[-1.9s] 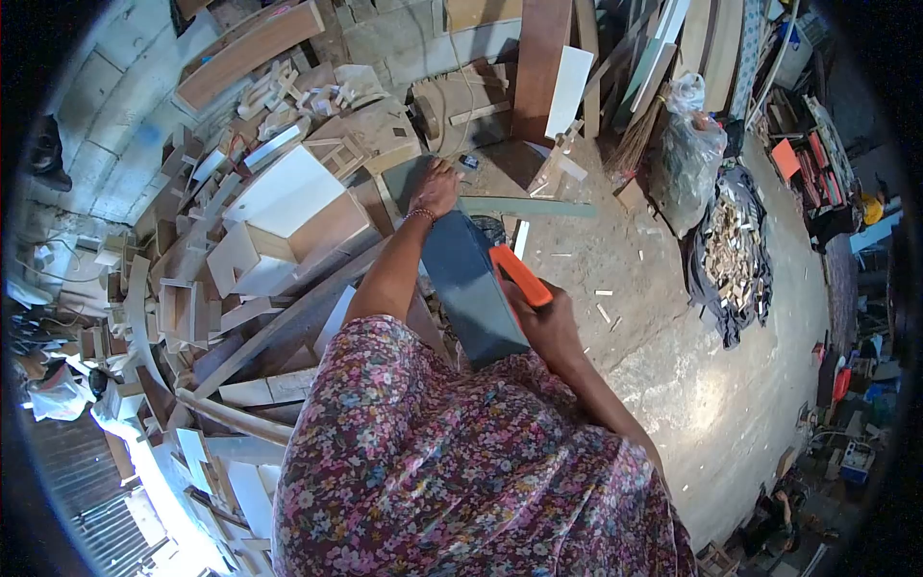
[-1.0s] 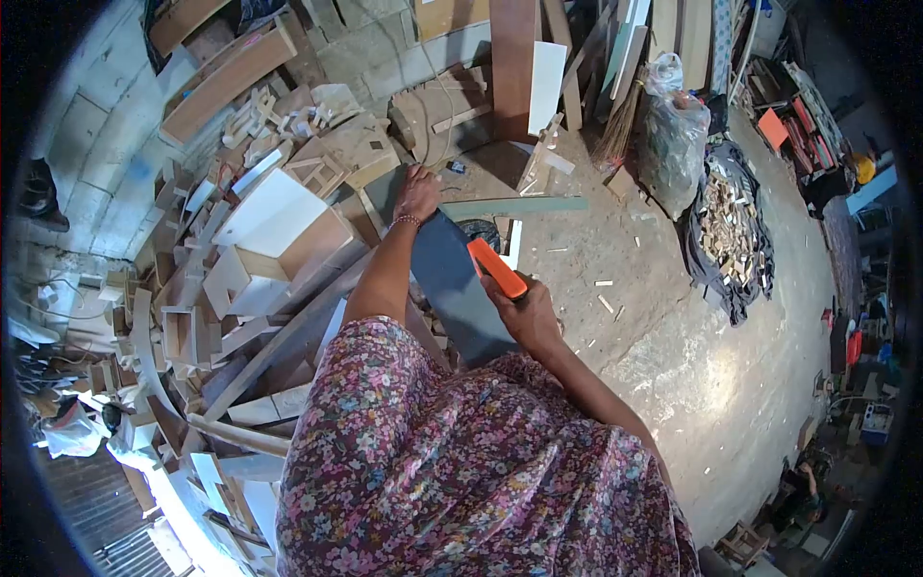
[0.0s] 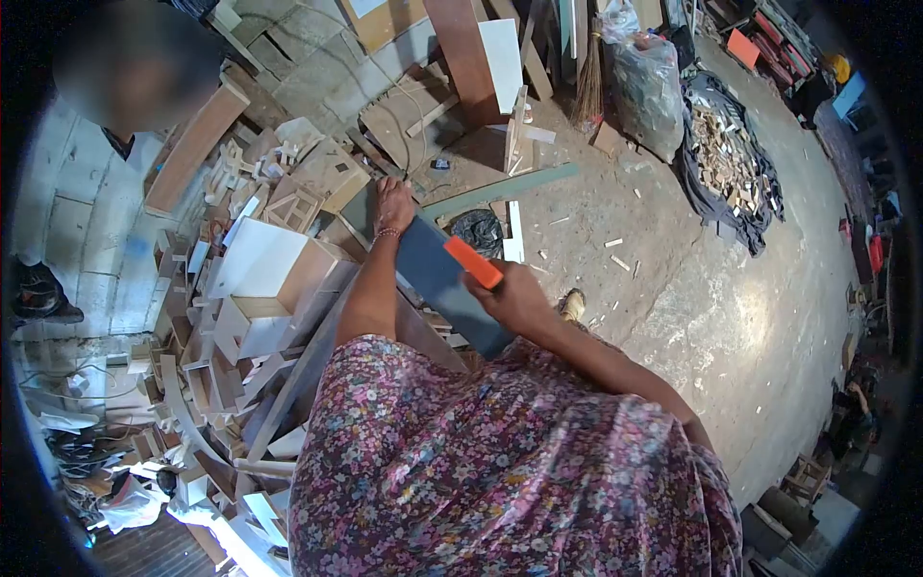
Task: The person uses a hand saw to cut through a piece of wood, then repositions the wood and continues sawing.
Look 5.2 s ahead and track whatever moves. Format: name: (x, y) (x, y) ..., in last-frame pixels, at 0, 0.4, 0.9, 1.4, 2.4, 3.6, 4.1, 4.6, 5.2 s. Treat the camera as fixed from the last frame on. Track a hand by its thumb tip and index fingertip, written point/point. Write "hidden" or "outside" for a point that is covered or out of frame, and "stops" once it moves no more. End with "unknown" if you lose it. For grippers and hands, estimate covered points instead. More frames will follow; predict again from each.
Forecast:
hand saw with orange handle: (459, 251) (483, 257) (453, 245) (449, 245) (455, 251) (461, 246) (460, 257) (482, 261) (479, 268)
right hand: (463, 280)/(482, 279) (495, 290)/(509, 285) (463, 269)/(482, 269) (460, 267)/(478, 266) (462, 284)/(474, 270) (473, 276)/(486, 269) (469, 294)/(487, 284) (494, 300)/(514, 290) (500, 298)/(515, 280)

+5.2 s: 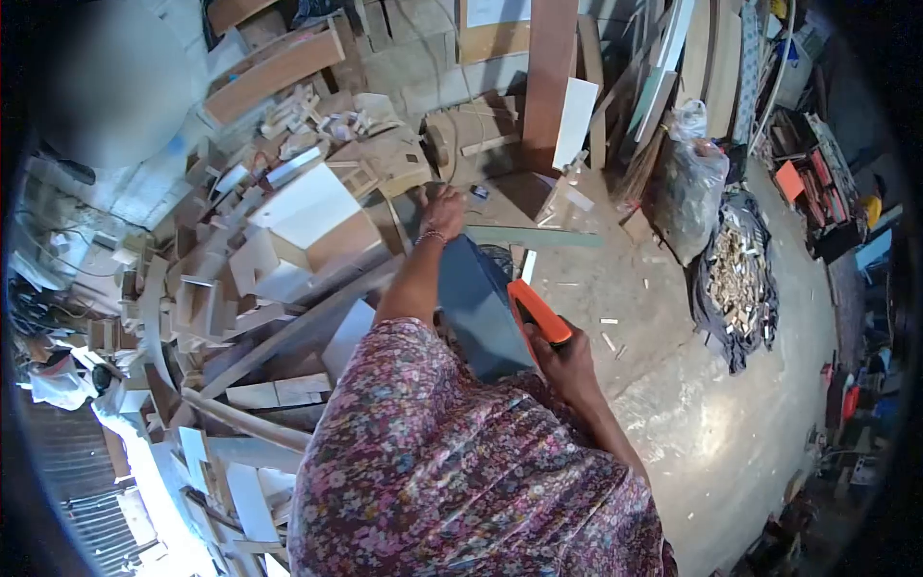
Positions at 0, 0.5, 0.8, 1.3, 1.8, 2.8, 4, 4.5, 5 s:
hand saw with orange handle: (519, 297) (496, 266) (519, 295) (510, 272) (506, 274) (504, 271) (524, 292) (510, 281) (508, 273)
right hand: (531, 329)/(544, 319) (501, 290)/(514, 292) (529, 327)/(539, 327) (512, 298)/(524, 299) (504, 304)/(516, 297) (509, 298)/(519, 296) (529, 329)/(538, 331) (511, 316)/(525, 318) (510, 300)/(521, 304)

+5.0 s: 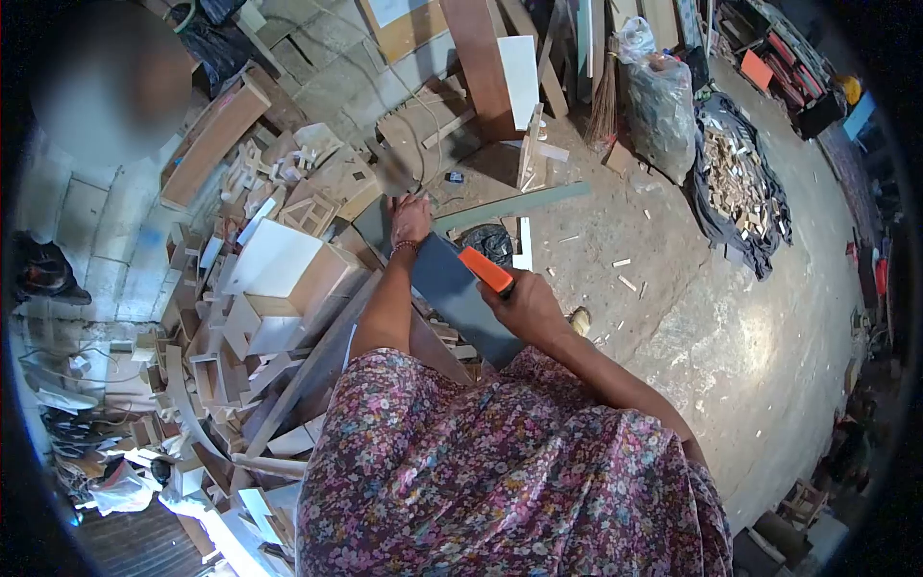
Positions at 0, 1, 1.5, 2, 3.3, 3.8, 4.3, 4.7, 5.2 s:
hand saw with orange handle: (472, 260) (486, 269) (484, 268) (489, 280) (477, 258) (486, 268) (497, 276) (489, 267) (491, 271)
right hand: (481, 287)/(496, 286) (493, 298)/(510, 291) (494, 298)/(506, 288) (503, 314)/(520, 309) (485, 282)/(503, 283) (495, 301)/(509, 295) (509, 308)/(522, 300) (502, 296)/(519, 295) (502, 306)/(525, 293)

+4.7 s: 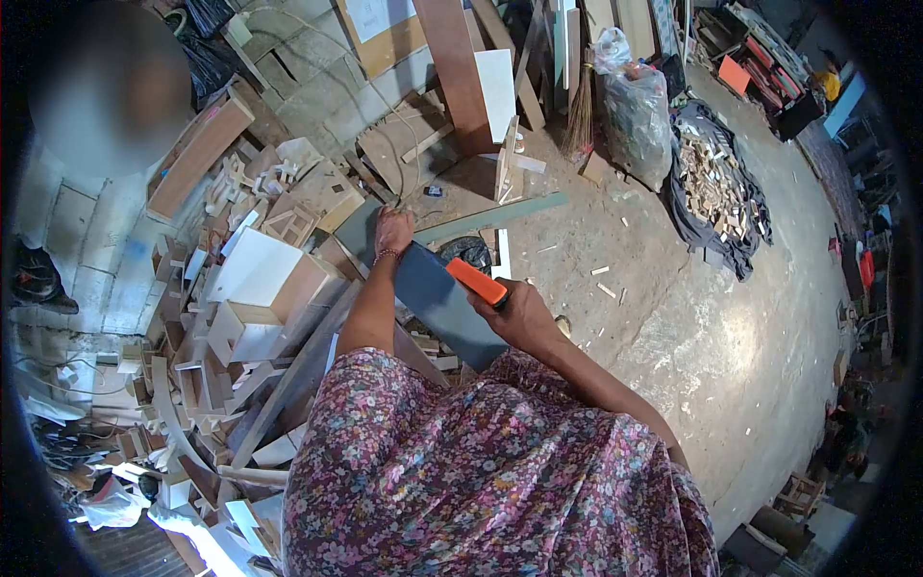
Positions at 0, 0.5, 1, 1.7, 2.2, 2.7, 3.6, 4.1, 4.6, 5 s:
hand saw with orange handle: (460, 271) (462, 274) (465, 271) (460, 279) (453, 275) (458, 271) (480, 321) (434, 279) (459, 316) (433, 280)
left hand: (410, 210)/(402, 220) (409, 210)/(403, 220) (414, 209)/(405, 218) (417, 275)/(399, 255) (414, 274)/(403, 253) (409, 273)/(395, 254) (400, 264)/(393, 254) (400, 257)/(385, 243) stops
right hand: (473, 298)/(490, 298) (473, 307)/(496, 295) (476, 281)/(489, 279) (471, 318)/(476, 305) (471, 299)/(480, 299) (462, 294)/(473, 293) (504, 360)/(513, 346) (448, 301)/(460, 295) (480, 346)/(489, 337) (446, 298)/(457, 296)

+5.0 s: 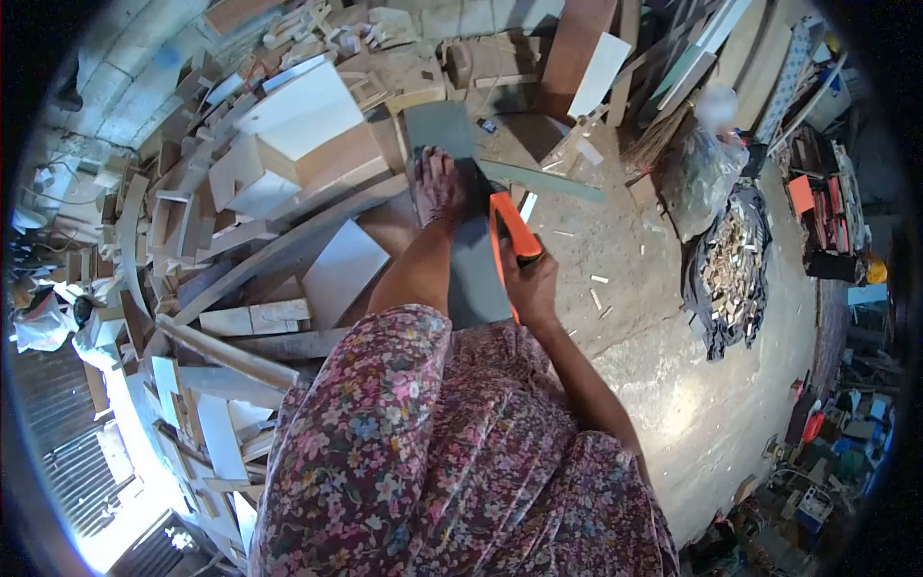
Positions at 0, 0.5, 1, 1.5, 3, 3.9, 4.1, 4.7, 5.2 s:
hand saw with orange handle: (500, 218) (527, 269) (505, 218) (528, 263) (505, 218) (502, 208) (517, 237) (512, 218) (510, 215)
right hand: (505, 243)/(514, 245) (535, 312)/(542, 309) (511, 252)/(518, 252) (532, 305)/(537, 297) (510, 252)/(513, 248) (505, 237)/(516, 237) (524, 279)/(533, 275) (520, 253)/(525, 246) (513, 243)/(521, 239)

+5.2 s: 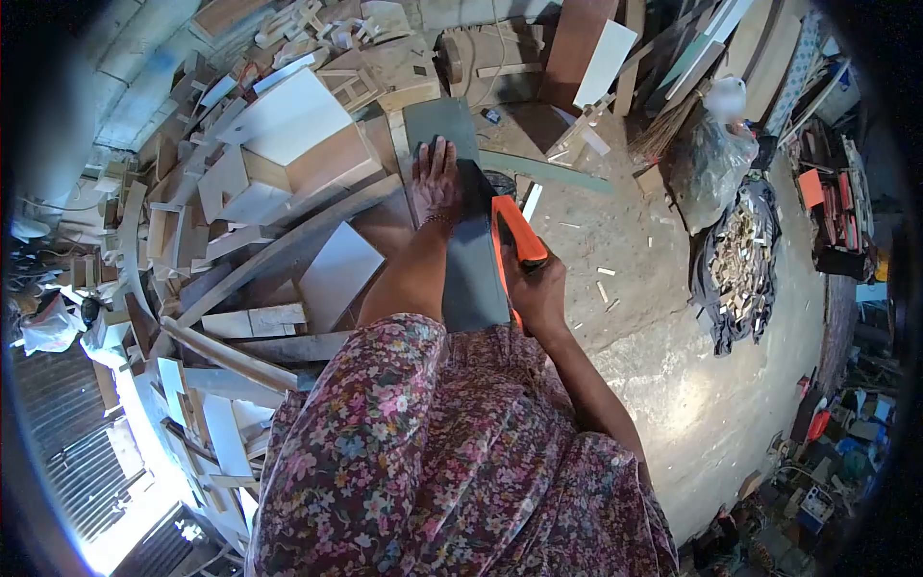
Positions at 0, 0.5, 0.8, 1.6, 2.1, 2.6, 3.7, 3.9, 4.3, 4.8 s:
hand saw with orange handle: (503, 219) (520, 275) (505, 228) (525, 283) (504, 225) (525, 282) (500, 235) (504, 219) (513, 256) (508, 233)
right hand: (506, 249)/(515, 244) (520, 326)/(529, 313) (506, 272)/(513, 265) (532, 329)/(538, 338) (507, 263)/(512, 256) (530, 330)/(534, 340) (502, 275)/(508, 266) (507, 249)/(511, 250) (514, 299)/(519, 294) (508, 270)/(513, 264)

